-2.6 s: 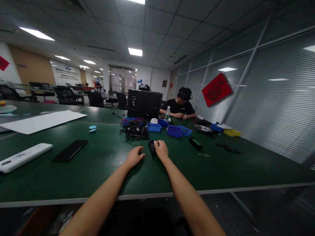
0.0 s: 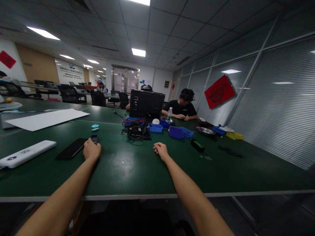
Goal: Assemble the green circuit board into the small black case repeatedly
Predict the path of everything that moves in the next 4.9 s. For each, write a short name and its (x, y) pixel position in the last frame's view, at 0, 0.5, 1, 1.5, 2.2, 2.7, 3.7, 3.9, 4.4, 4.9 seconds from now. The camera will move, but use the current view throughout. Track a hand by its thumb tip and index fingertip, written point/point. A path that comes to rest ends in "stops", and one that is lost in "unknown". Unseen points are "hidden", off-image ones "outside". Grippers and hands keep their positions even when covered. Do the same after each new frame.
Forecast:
small black case: (94, 140) (124, 143) (142, 143) (144, 144) (170, 142) (171, 136) (154, 146) (151, 150) stops
left hand: (99, 142)/(91, 139) (125, 146)/(123, 141) (139, 151)/(138, 140) (138, 150)/(139, 143) (139, 150)/(140, 145) stops
right hand: (155, 145)/(154, 145) (154, 146)/(153, 146) (148, 147)/(149, 141) (145, 149)/(147, 144) (169, 146)/(174, 143) (171, 139)/(176, 137) (158, 145)/(159, 147) (161, 143)/(161, 149) (171, 146)/(173, 143) (173, 146)/(176, 144)

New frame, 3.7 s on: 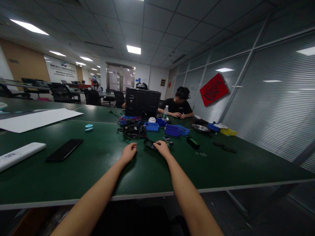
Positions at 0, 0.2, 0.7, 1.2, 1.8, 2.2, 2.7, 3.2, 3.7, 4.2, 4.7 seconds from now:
small black case: (150, 145) (147, 149) (147, 149) (147, 149) (147, 149) (145, 151) (145, 151) (145, 150) (146, 150) (164, 143) (159, 142)
green circuit board: (168, 141) (168, 141) (167, 141) (170, 141) (159, 144) (159, 144) (148, 142) (146, 146) (146, 148) (164, 140) (159, 141)
left hand: (135, 149)/(137, 145) (135, 149)/(137, 145) (135, 149)/(137, 145) (135, 149)/(137, 145) (144, 152)/(143, 149) (141, 154)/(141, 143) stops
right hand: (155, 143)/(155, 145) (157, 141)/(157, 147) (167, 144)/(169, 141) (169, 144)/(173, 142) (164, 141)/(165, 141) (161, 148)/(162, 142) (153, 145)/(152, 140) (150, 149)/(150, 143) (149, 152)/(149, 145) (166, 141)/(169, 142) (161, 146)/(163, 141)

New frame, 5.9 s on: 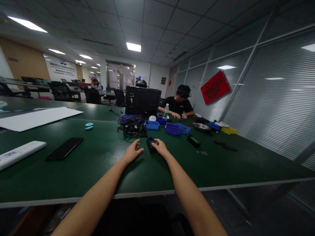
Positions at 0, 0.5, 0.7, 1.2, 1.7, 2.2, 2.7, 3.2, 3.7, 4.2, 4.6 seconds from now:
small black case: (152, 144) (138, 144) (138, 143) (107, 140) (87, 138) (129, 145) (142, 145) (161, 139) (169, 138) (155, 139) (149, 144)
left hand: (143, 149)/(139, 140) (142, 149)/(140, 140) (137, 149)/(138, 141) (107, 144)/(106, 138) (92, 141)/(84, 137) (133, 150)/(130, 142) (129, 145)/(128, 140) (130, 146)/(130, 141) stops
right hand: (152, 144)/(153, 140) (146, 149)/(144, 147) (149, 147)/(148, 145) (150, 146)/(149, 145) (150, 146)/(149, 145) (150, 146)/(149, 145) (142, 151)/(146, 140) (161, 143)/(166, 141) (167, 141)/(173, 140) (160, 137)/(159, 140) (149, 151)/(151, 139)

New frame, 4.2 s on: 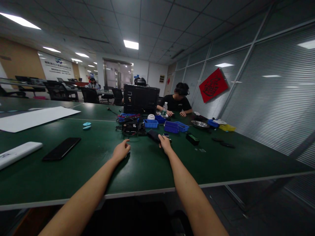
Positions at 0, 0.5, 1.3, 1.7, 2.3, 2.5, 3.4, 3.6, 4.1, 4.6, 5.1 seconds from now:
small black case: (154, 137) (148, 142) (145, 147) (145, 147) (145, 147) (145, 147) (140, 149) (140, 150) (140, 150) (141, 149) (166, 139)
green circuit board: (167, 137) (167, 137) (166, 137) (159, 140) (156, 141) (157, 140) (145, 137) (142, 143) (141, 144) (141, 147) (167, 137)
left hand: (129, 146)/(129, 141) (129, 146)/(130, 141) (132, 145)/(131, 141) (132, 146)/(132, 141) (132, 146)/(132, 141) (132, 146)/(132, 141) (136, 153)/(136, 144) (136, 153)/(135, 144) stops
right hand: (159, 135)/(158, 138) (148, 149)/(150, 138) (164, 141)/(169, 138) (161, 138)/(162, 140) (161, 138)/(161, 142) (157, 141)/(161, 138) (150, 141)/(149, 136) (146, 146)/(145, 140) (145, 148)/(145, 142) (144, 152)/(145, 145) (167, 138)/(172, 139)

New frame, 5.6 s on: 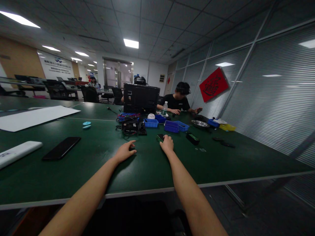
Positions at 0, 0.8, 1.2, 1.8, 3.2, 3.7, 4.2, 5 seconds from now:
small black case: (161, 138) (152, 139) (152, 141) (137, 143) (93, 136) (147, 144) (162, 137) (168, 130)
left hand: (135, 151)/(136, 142) (136, 151)/(136, 143) (136, 151)/(136, 143) (141, 151)/(142, 145) (100, 142)/(98, 138) (136, 151)/(136, 139) (133, 149)/(134, 141) (134, 150)/(135, 142)
right hand: (161, 142)/(164, 137) (150, 144)/(153, 138) (151, 141)/(154, 138) (144, 148)/(139, 149) (148, 146)/(145, 145) (149, 140)/(150, 137) (161, 141)/(165, 135) (168, 132)/(172, 129)

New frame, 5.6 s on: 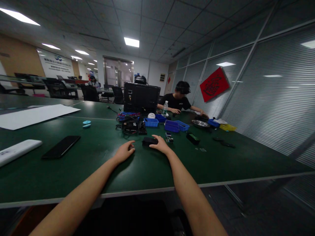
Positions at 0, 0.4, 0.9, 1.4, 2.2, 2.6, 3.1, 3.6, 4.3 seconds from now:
small black case: (150, 142) (145, 148) (145, 149) (145, 149) (144, 149) (143, 147) (142, 147) (142, 147) (163, 138)
green circuit board: (169, 138) (169, 138) (169, 137) (164, 138) (163, 137) (152, 135) (143, 141) (142, 145) (164, 136)
left hand: (134, 149)/(135, 142) (137, 152)/(137, 138) (140, 155)/(140, 140) (141, 153)/(139, 139) (140, 152)/(139, 139) (139, 150)/(138, 141) stops
right hand: (151, 146)/(152, 136) (148, 143)/(150, 147) (167, 141)/(171, 137) (165, 136)/(168, 137) (165, 140)/(169, 138) (155, 139)/(156, 134) (148, 145)/(146, 139) (148, 145)/(147, 138) (164, 139)/(169, 138)

